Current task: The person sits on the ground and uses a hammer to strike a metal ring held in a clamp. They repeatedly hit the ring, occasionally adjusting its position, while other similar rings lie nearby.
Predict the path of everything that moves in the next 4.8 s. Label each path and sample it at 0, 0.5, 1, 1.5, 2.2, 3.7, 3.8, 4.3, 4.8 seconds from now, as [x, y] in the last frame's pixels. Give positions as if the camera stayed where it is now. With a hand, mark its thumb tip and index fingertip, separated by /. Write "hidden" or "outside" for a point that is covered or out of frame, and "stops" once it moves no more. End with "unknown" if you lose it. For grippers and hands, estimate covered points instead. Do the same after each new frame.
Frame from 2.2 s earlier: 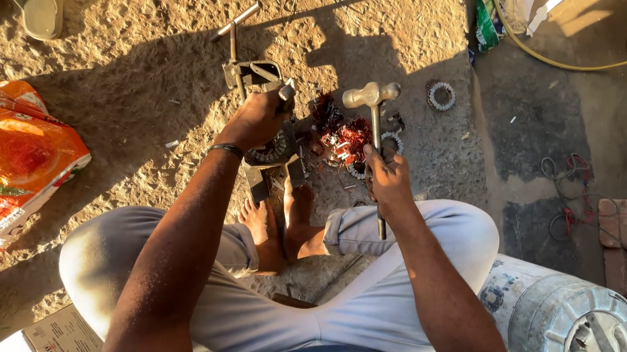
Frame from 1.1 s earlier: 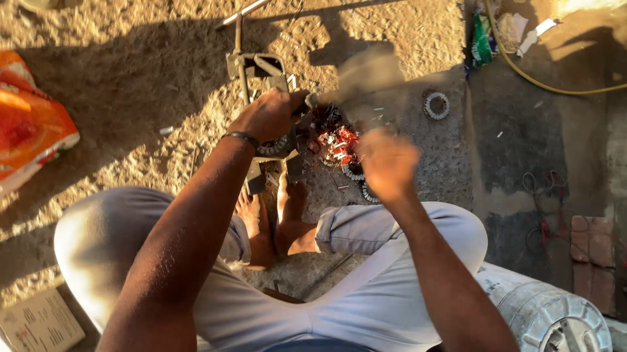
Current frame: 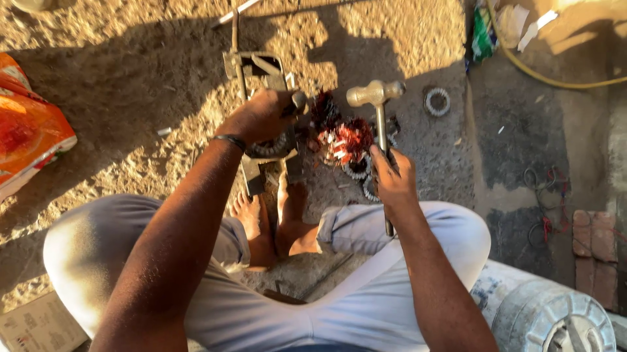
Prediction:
ball-peen hammer: [381, 131] [534, 128] [374, 135] [377, 130] [359, 134] [385, 142] [390, 139] [385, 141] [387, 144]
steel chisel: [293, 105] [302, 109] [301, 118] [317, 120] [304, 120] [303, 123] [307, 117] [271, 110] [241, 110]
left hand: [294, 116]/[297, 110] [293, 115]/[296, 114] [292, 117]/[310, 111] [306, 121]/[317, 116] [306, 122]/[311, 120] [308, 127]/[308, 121] [315, 120]/[315, 115] [258, 120]/[261, 102] [257, 121]/[261, 112]
right hand: [373, 149]/[376, 168] [481, 148]/[483, 141] [366, 154]/[368, 168] [368, 151]/[370, 165] [353, 155]/[354, 172] [373, 161]/[376, 176] stops

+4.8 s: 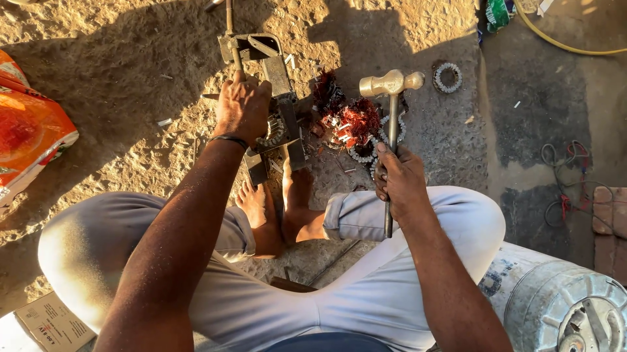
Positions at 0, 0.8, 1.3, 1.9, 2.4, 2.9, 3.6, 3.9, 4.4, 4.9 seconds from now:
ball-peen hammer: [393, 125] [389, 125] [389, 128] [389, 129] [582, 135] [381, 125] [390, 119] [400, 118] [606, 167] [385, 125]
steel chisel: [240, 96] [240, 87] [282, 79] [292, 91] [302, 91] [291, 94] [291, 93] [297, 101] [303, 101] [302, 101]
left hand: [257, 107]/[261, 97] [267, 104]/[254, 90] [299, 85]/[295, 82] [306, 99]/[300, 97] [312, 101]/[303, 97] [304, 98]/[299, 97] [303, 105]/[301, 101] [306, 109]/[305, 103] stops
right hand: [379, 145]/[381, 158] [376, 147]/[378, 157] [373, 148]/[379, 159] [377, 152]/[381, 155] [516, 150]/[478, 148] [375, 148]/[376, 163] [382, 144]/[387, 164] [391, 142]/[396, 164] [574, 179]/[550, 163] [380, 151]/[387, 168]

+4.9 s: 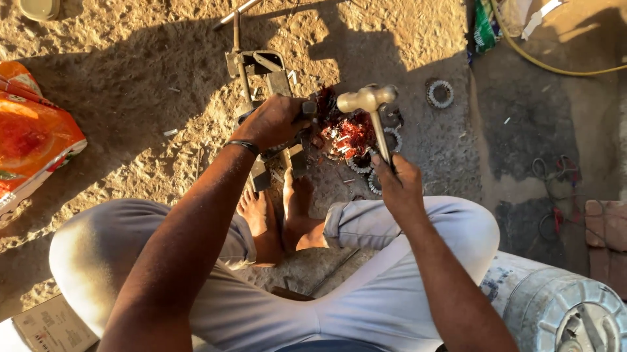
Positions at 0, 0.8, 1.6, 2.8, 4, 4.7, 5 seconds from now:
ball-peen hammer: [379, 135] [402, 130] [322, 145] [561, 182] [391, 137] [429, 130] [433, 130]
steel chisel: [301, 112] [307, 110] [303, 114] [308, 119] [298, 114] [309, 123] [308, 122]
left hand: [307, 122]/[305, 118] [310, 118]/[307, 117] [303, 127]/[307, 118] [310, 128]/[312, 125] [305, 125]/[300, 123] [310, 132]/[313, 128] [311, 130]/[309, 129]
right hand: [375, 160]/[381, 176] [387, 152]/[389, 169] [339, 163]/[349, 167] [541, 186]/[523, 178] [384, 160]/[383, 178] [414, 157]/[410, 177] [420, 160]/[413, 178]

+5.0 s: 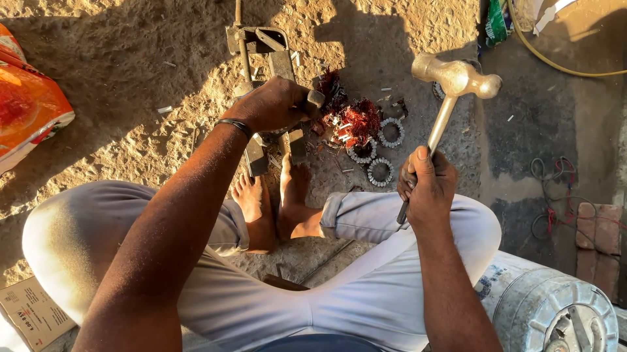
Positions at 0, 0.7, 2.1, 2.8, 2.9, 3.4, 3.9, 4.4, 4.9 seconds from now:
ball-peen hammer: [441, 119] [380, 134] [408, 125] [374, 138] [396, 133] [412, 134] [338, 151] [409, 132] [406, 132]
steel chisel: [308, 105] [311, 103] [311, 106] [314, 109] [314, 107] [314, 100] [307, 100] [315, 93] [313, 109]
left hand: [310, 113]/[308, 113] [312, 116]/[312, 109] [310, 119]/[316, 111] [311, 119]/[325, 109] [311, 120]/[325, 106] [310, 116]/[310, 112] [310, 107]/[307, 110] [321, 112]/[322, 110] [310, 122]/[318, 110]
right hand: [425, 151]/[416, 171] [374, 160]/[375, 169] [399, 152]/[397, 170] [378, 160]/[380, 167] [382, 162]/[383, 172] [399, 163]/[400, 180] [345, 182]/[344, 188] [394, 161]/[391, 182] [393, 163]/[391, 185]

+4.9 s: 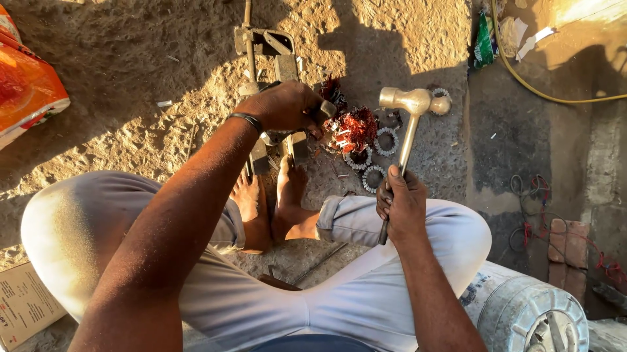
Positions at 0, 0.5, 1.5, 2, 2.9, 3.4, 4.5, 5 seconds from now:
ball-peen hammer: [409, 140] [405, 141] [384, 150] [409, 149] [419, 147] [421, 154] [412, 154] [405, 150]
steel chisel: [319, 112] [319, 113] [320, 115] [322, 113] [305, 104] [270, 97] [312, 76] [316, 96]
left hand: [316, 125]/[324, 114] [317, 128]/[321, 118] [320, 125]/[331, 116] [318, 124]/[327, 114] [306, 107]/[303, 97] [268, 117]/[299, 98] [320, 93]/[325, 84] [322, 103]/[324, 96]
right hand: [395, 168]/[391, 189] [395, 170]/[390, 190] [372, 184]/[371, 198] [383, 175]/[383, 192] [400, 171]/[399, 189] [403, 176]/[397, 192] [396, 173]/[393, 192] [389, 173]/[387, 192]

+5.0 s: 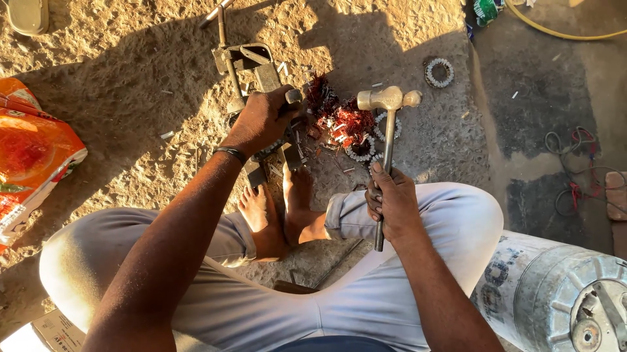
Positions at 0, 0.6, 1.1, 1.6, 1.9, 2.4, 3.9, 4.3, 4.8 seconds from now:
ball-peen hammer: [389, 139] [601, 216] [352, 142] [368, 130] [372, 131] [375, 129] [383, 130] [383, 136] [389, 138]
steel chisel: [289, 103] [303, 112] [295, 116] [300, 81] [295, 98] [298, 106] [264, 115] [258, 122] [267, 106]
left hand: [296, 108]/[298, 101] [299, 121]/[300, 103] [301, 122]/[296, 119] [310, 89]/[307, 79] [305, 105]/[306, 99] [305, 114]/[310, 107] [259, 66]/[308, 73] [265, 138]/[274, 91] [286, 109]/[251, 90]
right hand: [377, 165]/[379, 185] [618, 190]/[570, 193] [350, 177]/[353, 190] [360, 163]/[364, 180] [363, 161]/[366, 177] [367, 160]/[368, 177] [368, 158]/[372, 173] [368, 162]/[370, 177] [371, 165]/[376, 177]

